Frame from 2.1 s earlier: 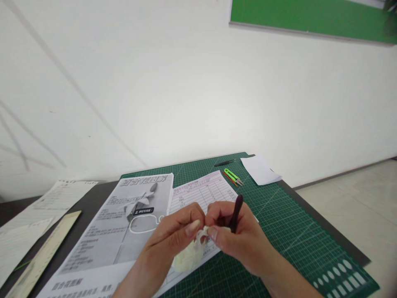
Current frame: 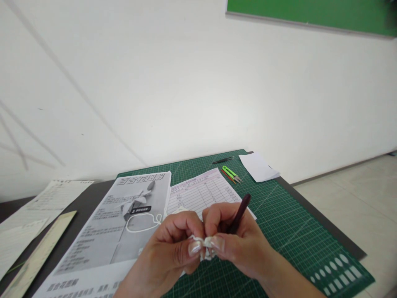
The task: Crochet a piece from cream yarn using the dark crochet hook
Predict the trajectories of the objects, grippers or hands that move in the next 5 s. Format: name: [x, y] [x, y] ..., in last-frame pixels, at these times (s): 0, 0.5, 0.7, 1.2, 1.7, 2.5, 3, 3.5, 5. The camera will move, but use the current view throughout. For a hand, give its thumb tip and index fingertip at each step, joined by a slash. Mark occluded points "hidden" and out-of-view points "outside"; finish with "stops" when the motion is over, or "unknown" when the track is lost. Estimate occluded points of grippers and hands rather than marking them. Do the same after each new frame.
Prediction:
dark crochet hook: [235, 223] [234, 224] [235, 223] [235, 223] [235, 225] [228, 229] [226, 229] [231, 224] [235, 225]
small cream yarn crochet piece: [207, 246] [207, 248] [208, 247] [207, 248] [207, 251] [196, 248] [195, 252] [194, 239] [204, 253]
left hand: [196, 245]/[200, 246] [184, 224]/[181, 242] [177, 215]/[172, 233] [164, 201]/[154, 216] [159, 195]/[149, 212] [169, 203]/[184, 211] [98, 204]/[98, 205] [201, 248]/[200, 254] [192, 254]/[199, 270]
right hand: [206, 244]/[213, 244] [205, 242]/[213, 243] [204, 243]/[213, 242] [206, 244]/[212, 243] [204, 247]/[213, 245] [197, 246]/[205, 247] [192, 253]/[202, 251] [190, 249]/[201, 240] [213, 248]/[215, 251]

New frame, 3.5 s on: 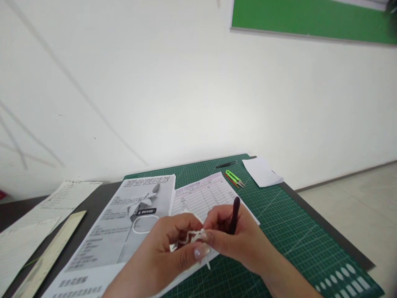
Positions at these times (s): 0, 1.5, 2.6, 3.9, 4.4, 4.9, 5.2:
dark crochet hook: [233, 225] [238, 226] [240, 225] [238, 227] [236, 228] [240, 222] [245, 218]
small cream yarn crochet piece: [198, 238] [209, 250] [209, 243] [207, 240] [205, 243] [212, 240] [215, 235]
left hand: [205, 246]/[204, 253] [197, 251]/[204, 265] [203, 246]/[198, 270] [203, 247]/[204, 254] [198, 244]/[198, 253] [192, 249]/[187, 258] [186, 249]/[179, 258]
right hand: [195, 247]/[205, 240] [216, 246]/[218, 250] [217, 237]/[221, 245] [209, 242]/[222, 247] [210, 241]/[218, 245] [218, 232]/[224, 239] [222, 231]/[227, 235]

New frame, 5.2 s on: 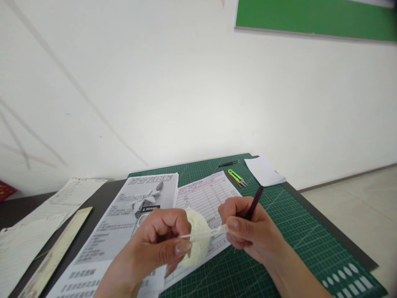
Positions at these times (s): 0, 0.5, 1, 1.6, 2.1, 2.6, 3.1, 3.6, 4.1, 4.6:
dark crochet hook: [249, 214] [241, 216] [244, 211] [241, 216] [242, 218] [282, 207] [263, 221] [263, 226] [261, 226] [258, 226]
small cream yarn crochet piece: [220, 230] [208, 231] [214, 226] [211, 228] [205, 221] [203, 215] [205, 220] [206, 223] [206, 225] [208, 228]
left hand: [192, 243]/[185, 252] [195, 243]/[181, 250] [190, 241]/[174, 246] [209, 241]/[211, 222] [213, 222]/[210, 219] [208, 212]/[202, 218] [203, 212]/[199, 216] [204, 216]/[199, 220] [204, 217]/[199, 222] [207, 226]/[210, 230]
right hand: [227, 226]/[231, 231] [215, 228]/[227, 228] [220, 221]/[231, 225] [214, 223]/[223, 231] [212, 220]/[219, 232] [297, 181]/[255, 196] [231, 213]/[234, 216] [230, 220]/[236, 223] [229, 223]/[235, 226] [227, 221]/[232, 226]

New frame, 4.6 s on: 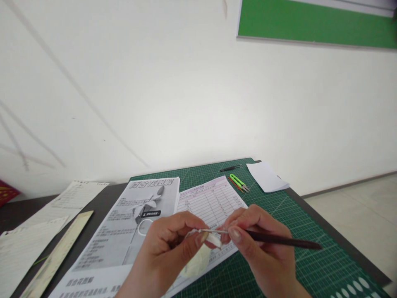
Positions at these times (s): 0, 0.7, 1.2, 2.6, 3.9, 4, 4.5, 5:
dark crochet hook: [262, 238] [259, 232] [258, 233] [248, 224] [241, 207] [242, 207] [254, 204] [253, 202]
small cream yarn crochet piece: [211, 238] [211, 238] [211, 235] [209, 221] [205, 228] [205, 230] [212, 214] [211, 207]
left hand: [209, 235]/[213, 239] [203, 238]/[216, 242] [201, 229]/[211, 233] [218, 219]/[221, 228] unknown
right hand: [230, 231]/[235, 237] [227, 227]/[230, 238] [226, 228]/[229, 234] [211, 221]/[209, 213] [213, 214]/[209, 217] [214, 217]/[209, 219] [219, 203]/[214, 208] [219, 199]/[211, 196]

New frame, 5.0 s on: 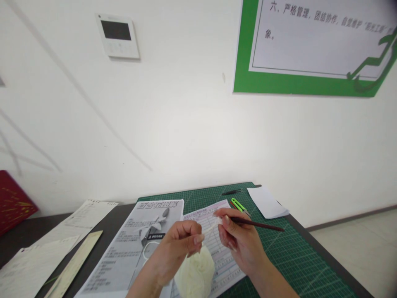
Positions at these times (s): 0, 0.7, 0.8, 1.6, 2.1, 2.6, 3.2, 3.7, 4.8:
dark crochet hook: [248, 222] [243, 237] [242, 235] [245, 236] [244, 239] [242, 246] [239, 245] [245, 250] [240, 238]
small cream yarn crochet piece: [216, 225] [210, 237] [209, 236] [211, 240] [215, 249] [209, 256] [209, 253] [210, 248] [213, 239]
left hand: [205, 241]/[196, 253] [204, 251]/[192, 262] [201, 246]/[190, 258] [193, 248]/[181, 262] [128, 224]/[129, 239] [170, 217]/[175, 223] [178, 220]/[178, 268] [209, 247]/[209, 206] [210, 237]/[196, 198]
right hand: [222, 219]/[216, 216] [216, 229]/[209, 228] [216, 230]/[209, 229] [219, 232]/[214, 232] [221, 242]/[215, 243] [216, 250]/[208, 250] [216, 249]/[209, 250] [215, 249]/[207, 251] [215, 233]/[221, 238]

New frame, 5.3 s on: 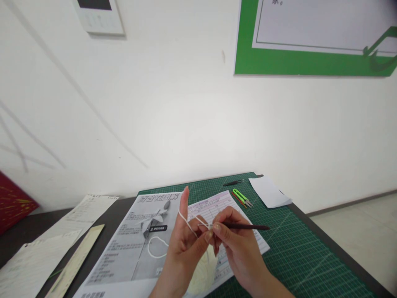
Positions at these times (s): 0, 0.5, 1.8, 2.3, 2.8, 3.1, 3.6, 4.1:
dark crochet hook: [237, 226] [249, 238] [234, 234] [233, 233] [231, 236] [230, 233] [236, 229] [234, 229]
small cream yarn crochet piece: [212, 229] [214, 230] [207, 244] [208, 244] [209, 248] [212, 245] [215, 239] [212, 238]
left hand: [210, 230]/[183, 191] [206, 226]/[177, 193] [189, 210]/[204, 219] [184, 215]/[198, 222] [163, 213]/[178, 198] [183, 215]/[178, 267] [218, 243]/[217, 211] [215, 239]/[217, 211]
right hand: [215, 225]/[220, 229] [218, 230]/[225, 233] [214, 242]/[223, 238] [214, 242]/[223, 239] [214, 244]/[223, 240] [219, 242]/[224, 239] [224, 234]/[230, 233] [219, 234]/[226, 233]

